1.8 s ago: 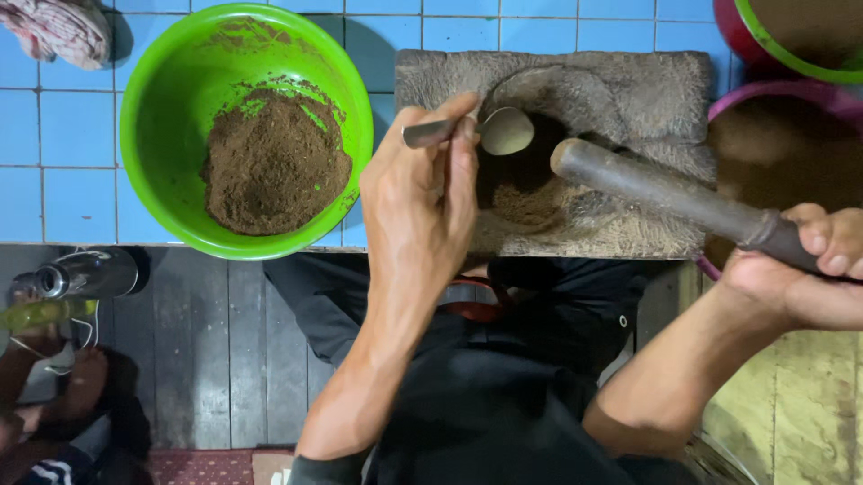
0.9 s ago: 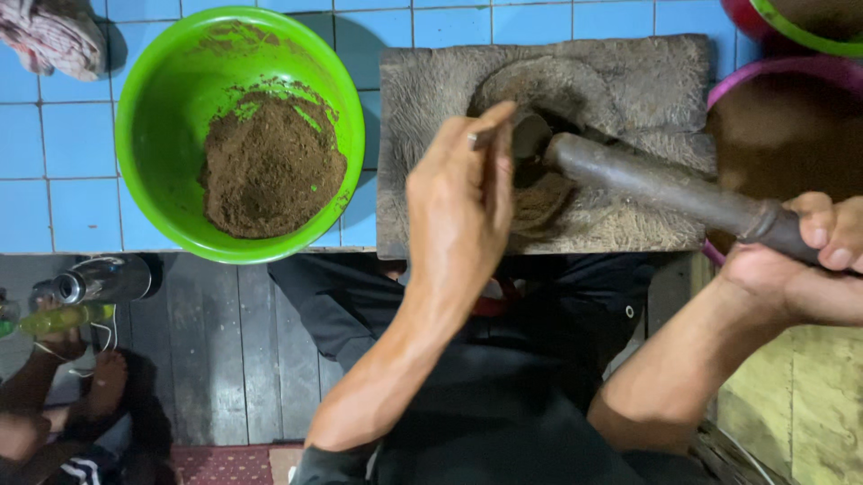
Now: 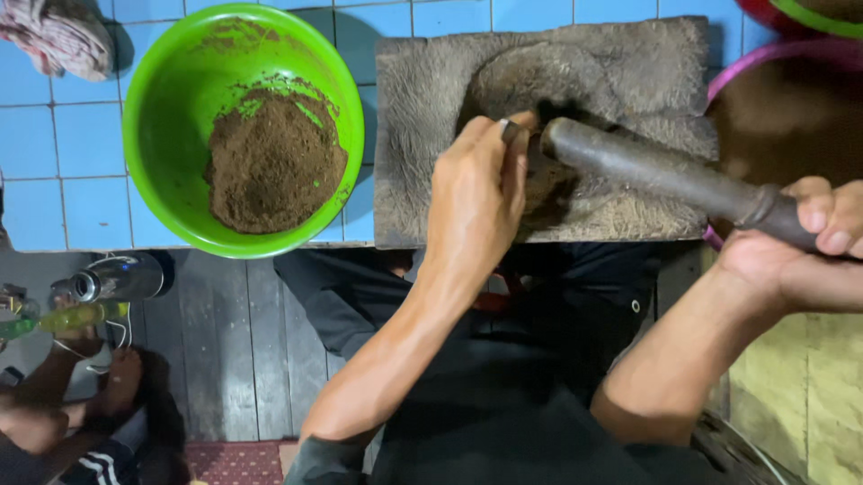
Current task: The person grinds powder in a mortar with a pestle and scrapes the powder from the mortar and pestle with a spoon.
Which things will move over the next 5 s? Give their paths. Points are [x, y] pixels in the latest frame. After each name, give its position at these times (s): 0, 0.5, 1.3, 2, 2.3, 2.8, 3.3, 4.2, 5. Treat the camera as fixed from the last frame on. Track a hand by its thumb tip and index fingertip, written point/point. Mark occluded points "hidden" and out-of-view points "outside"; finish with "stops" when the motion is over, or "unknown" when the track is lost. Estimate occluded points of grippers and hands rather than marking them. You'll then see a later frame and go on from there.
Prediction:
dark metal pestle: [701, 189] [697, 193] [694, 187] [722, 195] [724, 194] [739, 165] [623, 177] [600, 165] [577, 160]
metal spoon: [516, 135] [490, 126] [529, 99] [530, 113] [527, 138] [481, 103] [467, 98] [467, 113] [466, 121]
left hand: [512, 137]/[531, 110] [512, 130]/[517, 135] [501, 122]/[499, 139] [513, 126]/[499, 148] [504, 151]/[511, 163] [476, 104]/[488, 96] [465, 100]/[462, 123] [468, 119]/[480, 104] [469, 120]/[484, 109]
right hand: outside/[861, 261] outside/[856, 267] outside/[859, 254] outside outside outside [800, 145]/[736, 172] [689, 117]/[671, 153] [670, 135]/[680, 151]

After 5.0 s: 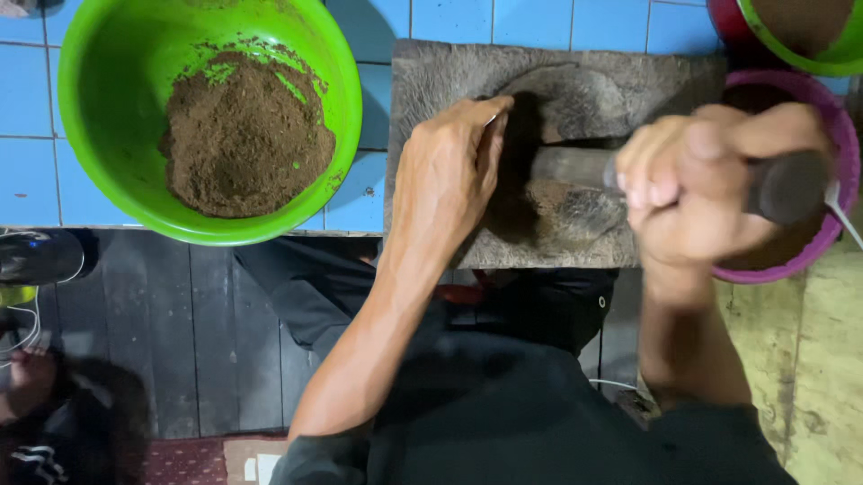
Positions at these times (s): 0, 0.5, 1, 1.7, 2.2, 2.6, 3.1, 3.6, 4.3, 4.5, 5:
dark metal pestle: [631, 172] [622, 184] [630, 171] [668, 205] [695, 208] [703, 231] stops
metal spoon: [491, 119] [484, 110] [487, 105] [494, 114] [502, 108] [512, 109] [547, 130] [527, 171] [578, 94] [579, 112] [564, 123]
left hand: [497, 118]/[510, 107] [498, 113]/[514, 91] [495, 110]/[507, 90] [497, 112]/[508, 93] [501, 117]/[516, 98] [518, 110]/[530, 90] [565, 145]/[564, 153] [528, 160]/[516, 187] [578, 94]/[584, 75] [577, 113]/[585, 103] [573, 128]/[580, 106]
right hand: [725, 156]/[754, 175] [690, 158]/[663, 209] [719, 145]/[700, 179] [690, 217]/[744, 243] outside/[815, 256] [861, 373]/[803, 315] [840, 325]/[819, 320] [842, 334]/[809, 319] [841, 322]/[815, 315] [843, 316]/[810, 315] [845, 313]/[825, 310]

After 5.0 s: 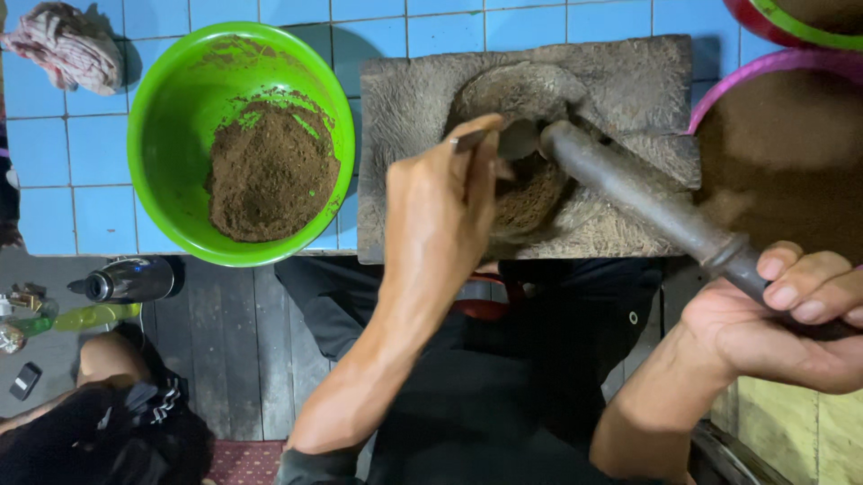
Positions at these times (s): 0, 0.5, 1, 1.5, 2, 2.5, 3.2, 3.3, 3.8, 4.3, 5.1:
metal spoon: [492, 139] [514, 134] [506, 145] [471, 166] [495, 149] [476, 148] [498, 179] [518, 194] [495, 127] [511, 117] [514, 163]
left hand: [497, 143]/[508, 122] [508, 143]/[523, 118] [499, 157]/[519, 123] [454, 158]/[500, 126] [511, 158]/[508, 169] [457, 150]/[469, 145] [507, 181]/[517, 174] [515, 185]/[517, 185] [497, 139]/[501, 164] [513, 131]/[489, 162] [499, 177]/[489, 201]
right hand: outside/[846, 320] outside/[846, 318] outside/[846, 315] outside/[836, 320] outside/[843, 316] [861, 327]/[833, 323] [862, 331]/[812, 326] outside/[813, 323] [862, 323]/[833, 320] outside/[831, 317] [860, 320]/[826, 320]

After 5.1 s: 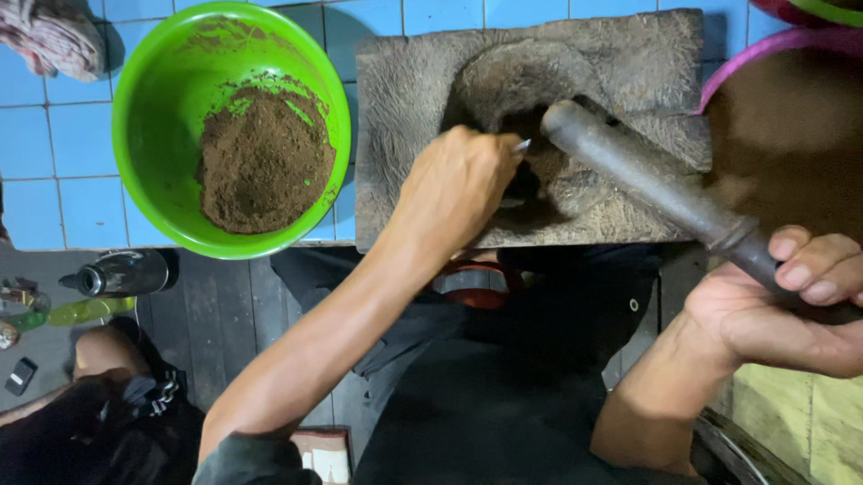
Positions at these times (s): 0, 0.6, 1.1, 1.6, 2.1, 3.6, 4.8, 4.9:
dark metal pestle: [699, 216] [695, 216] [698, 217] [713, 227] [711, 220] [542, 179] [591, 154] [614, 166]
metal spoon: [520, 147] [480, 117] [463, 119] [494, 183] [492, 137] [468, 110] [443, 103] [442, 113]
left hand: [505, 162]/[494, 187] [486, 119]/[503, 77] [472, 122]/[482, 92] [474, 184]/[495, 178] [489, 138]/[495, 133] [461, 124]/[481, 104] [448, 112]/[466, 87] [442, 109]/[465, 81]
right hand: outside/[842, 307] outside/[849, 301] outside/[854, 302] outside/[861, 299] outside/[851, 297] [587, 121]/[600, 181] [680, 84]/[669, 137] [754, 96]/[713, 154]

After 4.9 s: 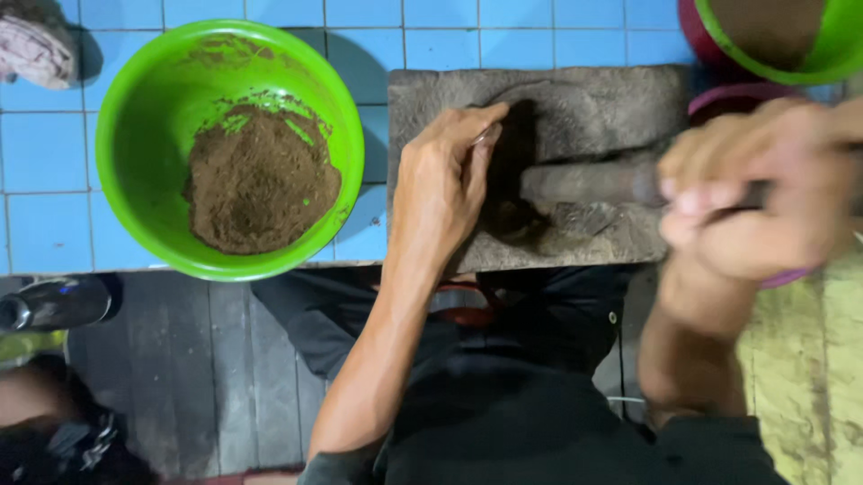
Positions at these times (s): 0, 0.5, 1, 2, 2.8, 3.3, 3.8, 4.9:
dark metal pestle: [654, 185] [672, 206] [712, 260] [621, 183] [694, 203] [668, 205] [694, 246] [701, 268]
metal spoon: [484, 135] [493, 142] [536, 143] [503, 119] [499, 128] [504, 129] [561, 163] [561, 159]
left hand: [485, 131]/[507, 107] [503, 127]/[522, 101] [534, 155]/[522, 183] [498, 110]/[503, 119] [501, 127]/[513, 119] [501, 130]/[518, 111] [548, 181]/[538, 185] [526, 157]/[530, 172]
right hand: [781, 129]/[743, 175] [717, 210]/[728, 233] [763, 300]/[782, 358] [648, 118]/[645, 179] [723, 140]/[709, 212] [742, 180]/[726, 219] [730, 295]/[741, 330] [763, 325]/[775, 361]

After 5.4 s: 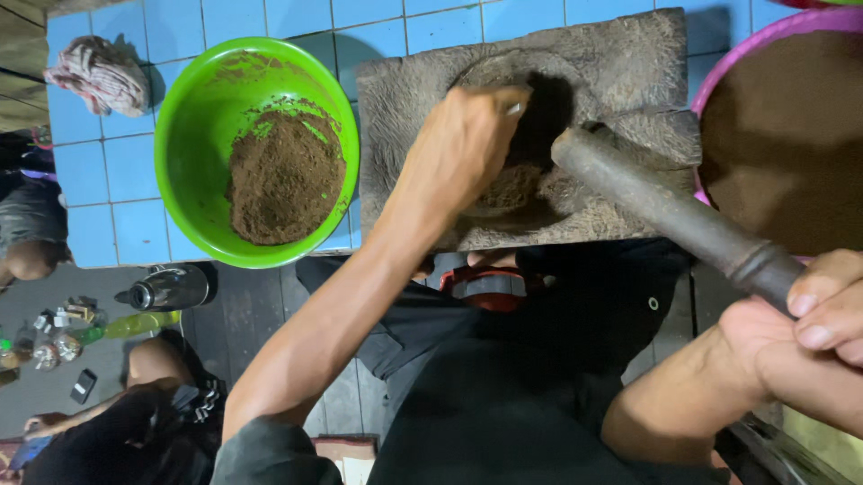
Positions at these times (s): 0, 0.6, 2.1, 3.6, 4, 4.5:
dark metal pestle: [721, 242] [731, 224] [517, 123] [586, 149] [527, 170] [532, 153]
metal spoon: [514, 109] [489, 140] [434, 111] [437, 122] [440, 136] [442, 142]
left hand: [507, 105]/[503, 136] [474, 167]/[468, 176] [422, 105]/[439, 98] [429, 126]/[440, 113] [432, 137]/[442, 119] [431, 140]/[441, 123]
right hand: [833, 332]/[834, 361] outside [572, 63]/[582, 115] [721, 128]/[661, 148] [638, 159]/[592, 153] [620, 148]/[577, 140]

